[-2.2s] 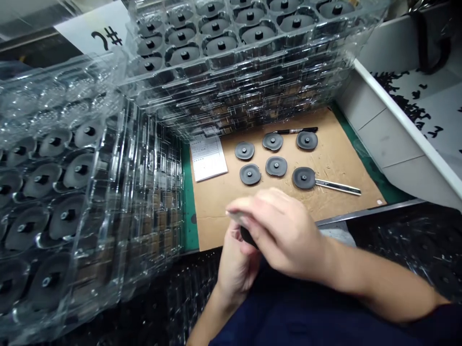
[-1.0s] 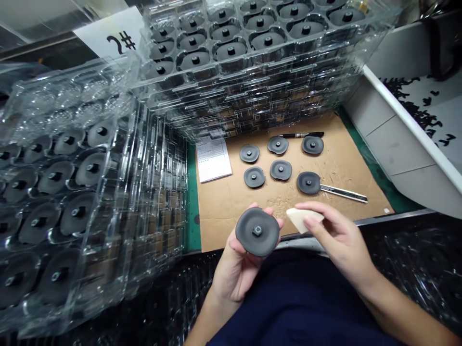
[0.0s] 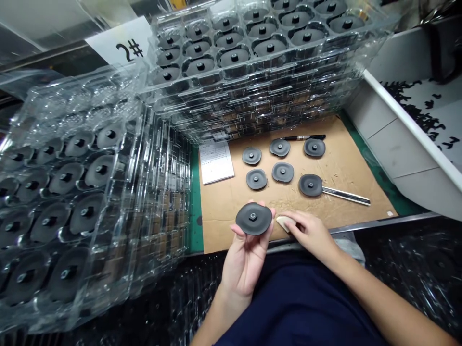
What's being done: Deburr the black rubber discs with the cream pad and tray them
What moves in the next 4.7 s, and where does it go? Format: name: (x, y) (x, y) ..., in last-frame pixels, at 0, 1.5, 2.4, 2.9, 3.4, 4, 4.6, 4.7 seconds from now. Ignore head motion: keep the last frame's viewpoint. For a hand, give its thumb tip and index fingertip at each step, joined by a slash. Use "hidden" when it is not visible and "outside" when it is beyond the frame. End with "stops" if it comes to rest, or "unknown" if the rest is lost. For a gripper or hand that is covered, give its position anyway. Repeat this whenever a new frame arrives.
black rubber disc: (253, 218) (275, 249) (267, 258) (257, 240) (258, 224) (252, 245) (266, 236) (262, 236)
cream wedge-shaped pad: (284, 223) (274, 202) (242, 235) (284, 205) (244, 237) (268, 210) stops
left hand: (235, 218)/(248, 200) (259, 253)/(273, 219) (257, 241)/(268, 221) (239, 250)/(254, 216) (263, 242)/(256, 207) (232, 247)/(257, 221) (274, 256)/(238, 211) (276, 255)/(236, 213)
right hand: (291, 220)/(283, 214) (288, 214)/(271, 208) (274, 237)/(255, 235) (284, 217)/(272, 204) (271, 253)/(248, 242) (267, 209)/(256, 202) (290, 230)/(279, 216) (293, 234)/(282, 217)

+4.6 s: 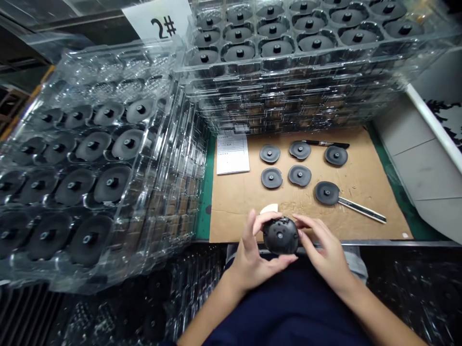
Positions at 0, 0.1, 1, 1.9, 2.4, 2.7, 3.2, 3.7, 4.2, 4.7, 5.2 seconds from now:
black rubber disc: (280, 235) (280, 234) outside hidden hidden hidden hidden hidden hidden hidden hidden
cream wedge-shaped pad: (269, 210) (269, 210) (269, 210) (269, 210) (269, 210) (269, 210) (269, 210) (269, 210) (278, 213) (261, 213) (255, 224)
black rubber disc: hidden hidden hidden hidden hidden hidden (413, 149) (269, 211) (246, 204) (249, 203) (250, 204)
left hand: (287, 256)/(259, 206) (288, 256)/(258, 207) outside (204, 303)/(218, 285) (260, 223)/(269, 209) (259, 223)/(273, 216) (284, 222)/(278, 201) (260, 212)/(263, 199) (239, 208)/(239, 197) (247, 209)/(241, 197) (249, 209)/(242, 197)
right hand: (302, 233)/(293, 217) (305, 238)/(297, 219) (283, 240)/(279, 236) (270, 219)/(268, 207) (374, 155)/(365, 138) unknown

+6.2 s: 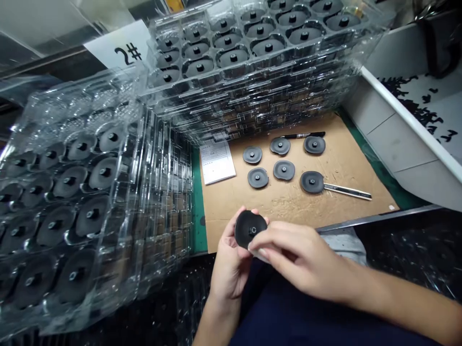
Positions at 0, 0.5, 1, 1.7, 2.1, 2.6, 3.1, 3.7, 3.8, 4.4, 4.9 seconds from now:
cream wedge-shaped pad: (258, 253) (262, 227) (265, 203) (287, 210) (260, 242) (260, 209) (269, 198) (259, 223) (263, 218) (276, 205) (284, 197)
black rubber disc: (251, 231) (270, 239) (271, 242) (265, 228) (255, 224) (265, 229) (265, 237) (271, 240) (273, 236) (262, 229) (251, 228)
left hand: (261, 242)/(246, 207) (266, 242)/(256, 212) (258, 254)/(271, 214) (250, 232)/(260, 208) (258, 226)/(252, 204) (263, 233)/(256, 207) (260, 242)/(265, 214) (250, 245)/(269, 214) (257, 242)/(273, 223) (246, 238)/(258, 213) (234, 240)/(247, 209)
right hand: (256, 242)/(242, 244) (283, 233)/(266, 230) (278, 209)/(260, 203) (286, 206)/(280, 204) (264, 238)/(246, 232) (281, 229)/(262, 226) (281, 203)/(266, 203) (292, 226)/(268, 215) (279, 230)/(257, 230) (264, 217)/(247, 219) (285, 201)/(274, 191)

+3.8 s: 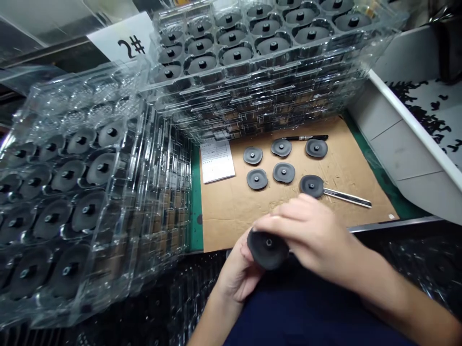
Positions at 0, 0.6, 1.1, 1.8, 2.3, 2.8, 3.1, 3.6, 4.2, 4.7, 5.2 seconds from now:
cream wedge-shaped pad: (260, 226) (274, 211) (282, 203) (257, 246) (262, 202) (284, 232) (283, 222) (288, 245) (240, 233) (273, 232) (228, 255)
black rubber disc: (269, 243) (258, 235) (247, 233) (251, 232) (253, 243) (254, 240) (259, 235) (253, 235) (257, 220) (259, 234) (252, 230)
left hand: (252, 249)/(269, 230) (241, 245)/(256, 218) (229, 246)/(245, 213) (241, 240)/(245, 211) (230, 255)/(252, 216) (232, 252)/(251, 216) (248, 248)/(253, 213) (250, 253)/(245, 211) (254, 240)/(249, 209) (251, 257)/(252, 212) (246, 247)/(255, 231)
right hand: (275, 238)/(253, 236) (261, 224)/(243, 225) (283, 207)/(273, 196) (271, 253)/(252, 246) (278, 206)/(261, 202) (280, 231)/(271, 225) (295, 234)/(278, 219) (283, 235)/(271, 234) (269, 249)/(251, 231) (281, 241)/(263, 231) (254, 248)/(234, 248)

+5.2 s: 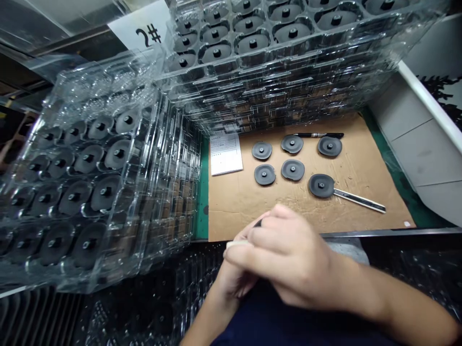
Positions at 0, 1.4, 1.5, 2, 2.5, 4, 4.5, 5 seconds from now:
cream wedge-shaped pad: (234, 245) (235, 222) (270, 196) (283, 207) (234, 215) (238, 232) (269, 214) (273, 213)
black rubber disc: (258, 224) (255, 242) (251, 233) (249, 221) (254, 209) hidden (245, 241) (257, 229)
left hand: (252, 240)/(261, 225) (238, 238)/(253, 218) (235, 238)/(251, 212) (232, 224)/(248, 204) (255, 231)/(254, 210) unknown
right hand: (260, 241)/(240, 239) (255, 224)/(241, 221) (271, 201)/(261, 197) (283, 209)/(274, 201) (255, 240)/(237, 232) (260, 234)/(241, 232) (277, 211)/(266, 207) (286, 228)/(274, 226)

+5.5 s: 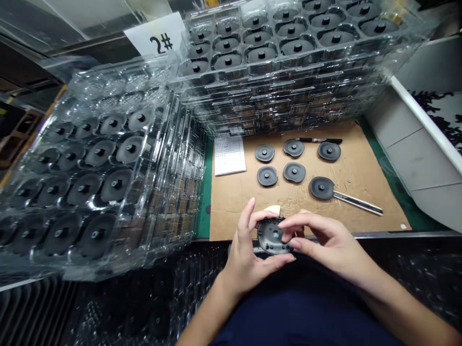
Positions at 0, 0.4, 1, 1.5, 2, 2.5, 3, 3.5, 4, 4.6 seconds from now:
cream wedge-shaped pad: (273, 210) (273, 210) (272, 221) (272, 222) (270, 218) (281, 207) (281, 207) (281, 207) (281, 207) (273, 217)
black rubber disc: (275, 235) (287, 246) outside (72, 334) hidden hidden hidden hidden hidden hidden
black rubber disc: hidden hidden hidden hidden hidden hidden outside outside (320, 233) (238, 211)
left hand: (289, 260)/(252, 201) (266, 258)/(273, 249) outside (66, 343)/(51, 343) (200, 298)/(205, 281) (254, 208)/(260, 200) (255, 209)/(258, 205) (268, 208)/(261, 193) (321, 256)/(328, 215) (230, 215)/(231, 204)
right hand: (290, 244)/(279, 229) (291, 237)/(287, 227) (274, 230)/(267, 211) (275, 229)/(267, 211) (274, 223)/(268, 212) (333, 196)/(318, 183) outside (398, 161)/(371, 118) (325, 218)/(299, 216) (278, 219)/(270, 215)

